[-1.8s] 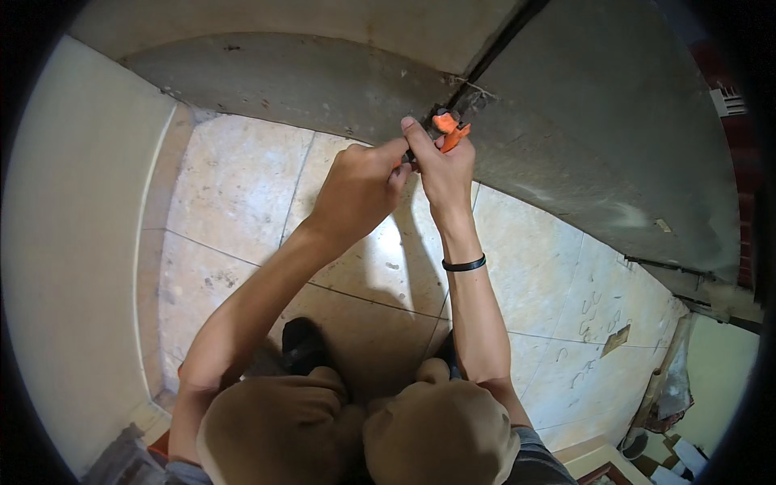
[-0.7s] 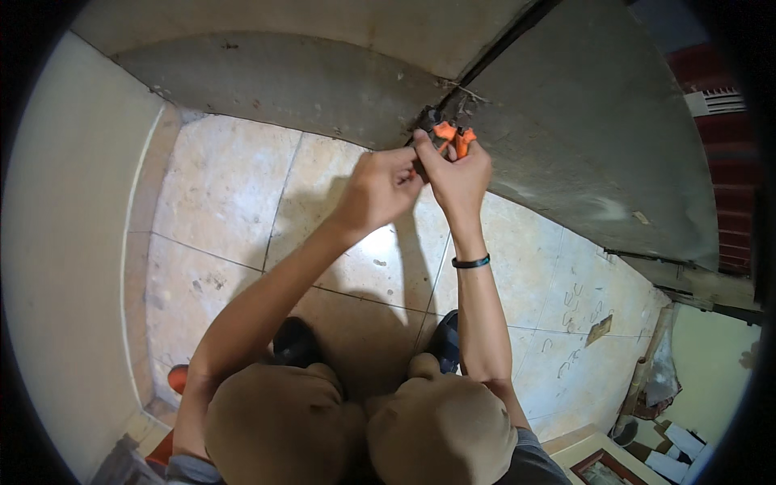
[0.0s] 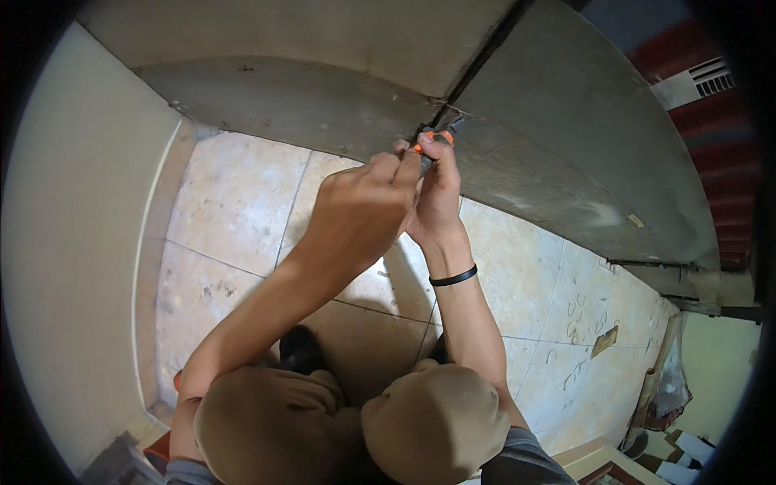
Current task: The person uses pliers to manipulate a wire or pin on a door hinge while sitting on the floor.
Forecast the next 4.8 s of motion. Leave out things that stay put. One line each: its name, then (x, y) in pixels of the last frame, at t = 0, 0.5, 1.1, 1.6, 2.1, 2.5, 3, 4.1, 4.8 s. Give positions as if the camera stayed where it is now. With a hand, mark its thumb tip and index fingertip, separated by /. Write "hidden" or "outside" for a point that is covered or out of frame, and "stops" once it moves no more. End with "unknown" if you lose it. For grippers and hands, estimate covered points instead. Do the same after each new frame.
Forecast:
orange and gray cutting pliers: (429, 141) (427, 144) (435, 144) (437, 146) (460, 163) (492, 153) (496, 184) (449, 142) (448, 145)
left hand: (404, 195)/(410, 158) (428, 204)/(435, 160) (435, 192)/(437, 166) (407, 200)/(397, 179) (437, 213)/(433, 204) (511, 211)/(514, 188) (481, 235)/(483, 219) (417, 207)/(441, 160) (456, 218)/(461, 171)
right hand: (426, 135)/(413, 146) (443, 139)/(429, 149) (448, 133)/(430, 158) (412, 149)/(413, 167) (440, 165)/(450, 178) (497, 161)/(511, 160) (481, 185)/(490, 187) (445, 150)/(422, 166) (460, 147)/(444, 154)

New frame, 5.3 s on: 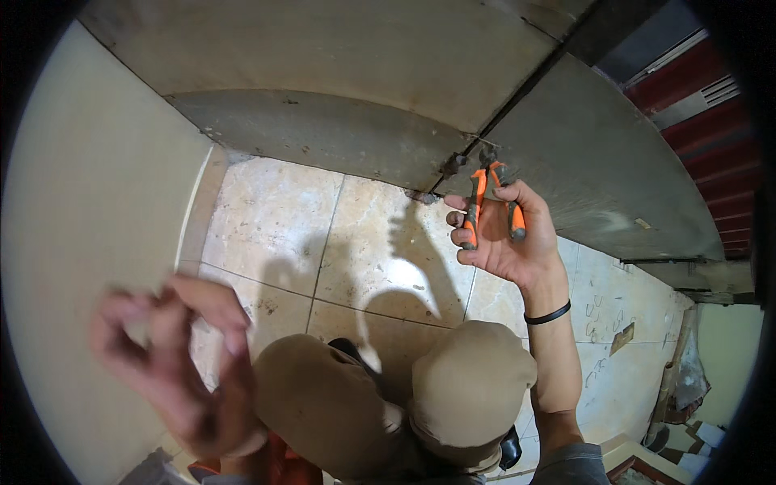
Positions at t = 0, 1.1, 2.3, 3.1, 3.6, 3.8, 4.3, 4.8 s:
orange and gray cutting pliers: (490, 192) (480, 187) (480, 189) (481, 191) (480, 191) (494, 254) (498, 225) (494, 187)
left hand: (230, 327)/(175, 275) (329, 327)/(325, 276) (306, 350)/(299, 301) (317, 357)/(309, 310) (321, 359)/(310, 313) (331, 361)/(322, 315) (367, 360)/(378, 317) (390, 345)/(384, 296)
right hand: (502, 185)/(456, 200) (477, 193)/(454, 196) (470, 195)/(468, 202) (465, 203)/(467, 209) (471, 201)/(469, 208) (489, 268)/(485, 273) (491, 237)/(466, 222) (495, 205)/(474, 192)

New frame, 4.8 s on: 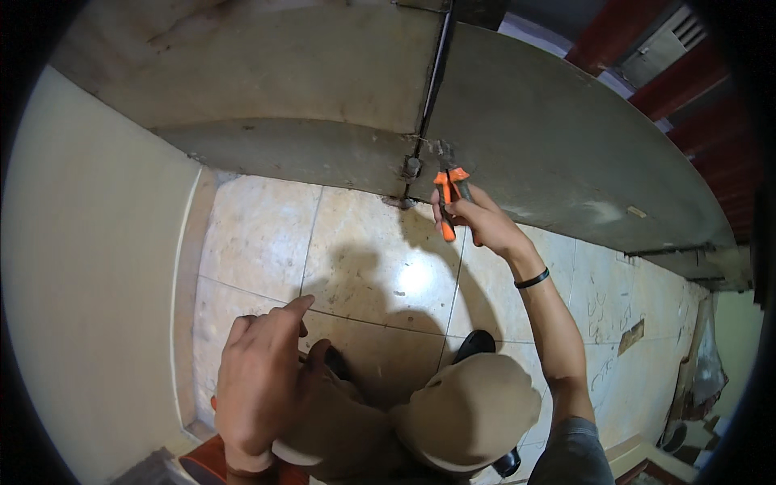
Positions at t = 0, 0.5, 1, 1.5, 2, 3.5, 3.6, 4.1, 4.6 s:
orange and gray cutting pliers: (451, 187) (460, 193) (431, 196) (427, 202) (428, 189) (423, 197) (420, 196) (416, 191) (410, 191)
left hand: (318, 348)/(306, 301) (327, 336)/(314, 293) (329, 362)/(321, 316) (298, 352)/(289, 313) (287, 335)/(277, 298) (293, 352)/(280, 309) (290, 351)/(281, 308) (299, 349)/(294, 304) (299, 353)/(287, 308)
right hand: (450, 206)/(432, 194) (477, 207)/(458, 203) (433, 223)/(392, 172) (420, 216)/(410, 199) (427, 197)/(415, 195) (429, 217)/(395, 178) (431, 217)/(389, 179) (428, 207)/(374, 187) (410, 199)/(374, 198)

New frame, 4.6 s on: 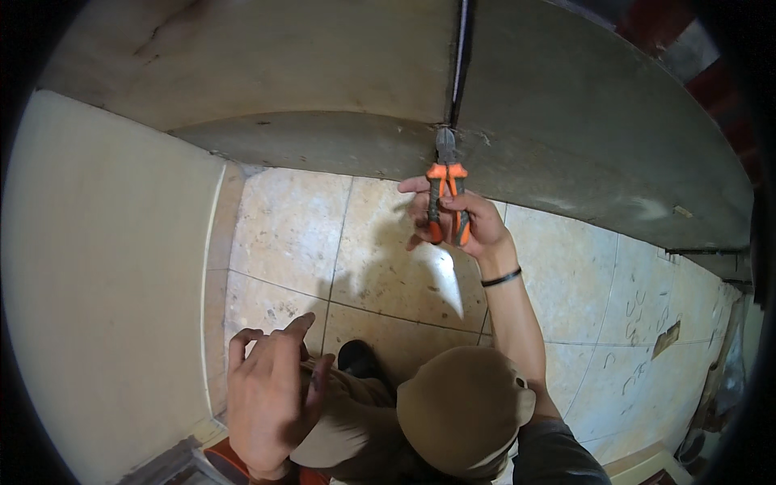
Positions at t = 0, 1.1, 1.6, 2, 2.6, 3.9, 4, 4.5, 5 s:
orange and gray cutting pliers: (446, 186) (458, 178) (458, 175) (438, 179) (434, 173) (471, 173) (470, 175) (457, 176) (439, 170)
left hand: (322, 364)/(308, 320) (317, 360)/(302, 318) (302, 360)/(294, 318) (252, 315)/(256, 270) (429, 220)/(432, 202) (462, 227)/(470, 222) (463, 230)/(473, 221) (453, 231)/(465, 214) (439, 225)/(443, 205)
right hand: (446, 196)/(407, 193) (438, 201)/(450, 178) (434, 196)/(446, 173) (416, 193)/(429, 176) (393, 191)/(436, 171) (432, 181)/(474, 191) (435, 183)/(474, 192) (426, 191)/(462, 200) (416, 194)/(454, 191)

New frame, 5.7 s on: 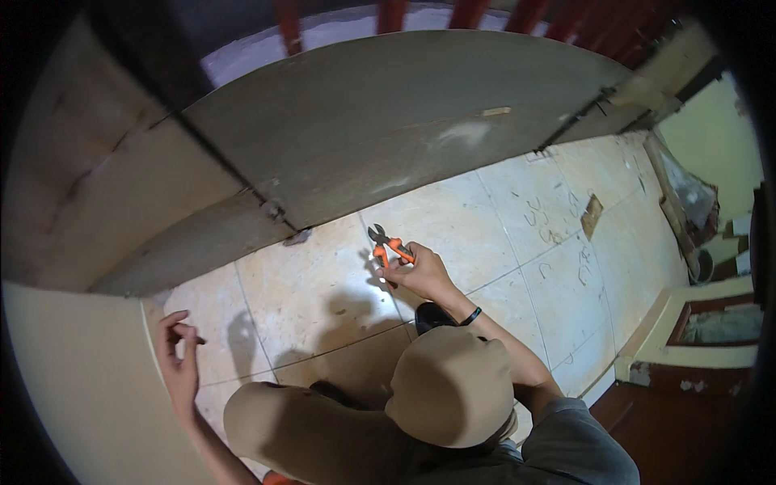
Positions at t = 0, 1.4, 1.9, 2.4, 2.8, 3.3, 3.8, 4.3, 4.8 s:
orange and gray cutting pliers: (390, 252) (458, 168) (452, 154) (456, 148) (454, 146) (459, 142) (464, 139) (461, 141) (473, 185)
left hand: (193, 329)/(187, 314) (402, 83)/(433, 27) (405, 98)/(424, 32) (407, 99)/(428, 37) (432, 111)/(450, 55) (478, 164)/(428, 160) (477, 161)/(459, 157) (475, 163)/(453, 159) (473, 171)/(454, 160)
right hand: (381, 271)/(402, 266) (455, 170)/(449, 176) (449, 156)/(441, 161) (446, 149)/(447, 158) (431, 146)/(448, 149) (428, 154)/(442, 153) (439, 143)/(451, 141) (433, 146)/(440, 148) (462, 194)/(468, 185)

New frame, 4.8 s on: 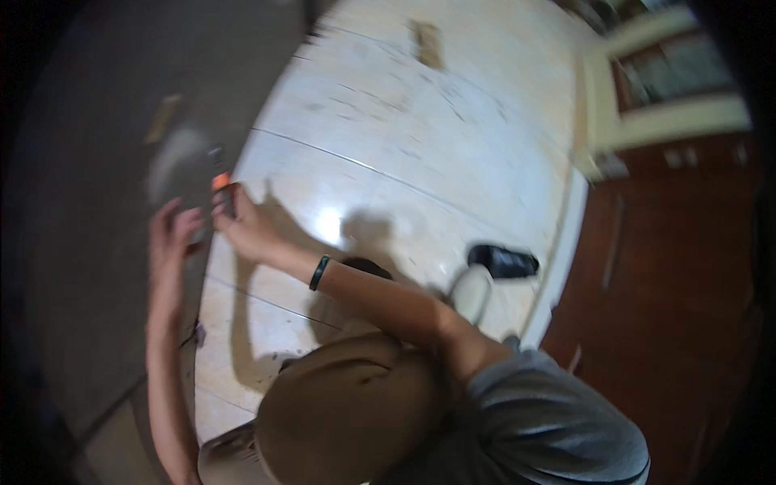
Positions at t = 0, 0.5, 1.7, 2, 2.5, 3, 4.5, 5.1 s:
orange and gray cutting pliers: (222, 189) (448, 303) (454, 362) (501, 358) (497, 381) (520, 352) (235, 200) (275, 221)
left hand: (182, 217)/(180, 199) (190, 175)/(201, 145) (483, 447)/(464, 364) (450, 429)/(431, 349) (431, 425)/(436, 348) (381, 392)/(407, 320) unknown
right hand: (219, 214)/(219, 194) (439, 305)/(445, 297) (450, 367)/(458, 355) (497, 365)/(502, 358) (488, 376)/(487, 382) (512, 349)/(514, 356) (223, 200)/(221, 196) (264, 219)/(263, 224)

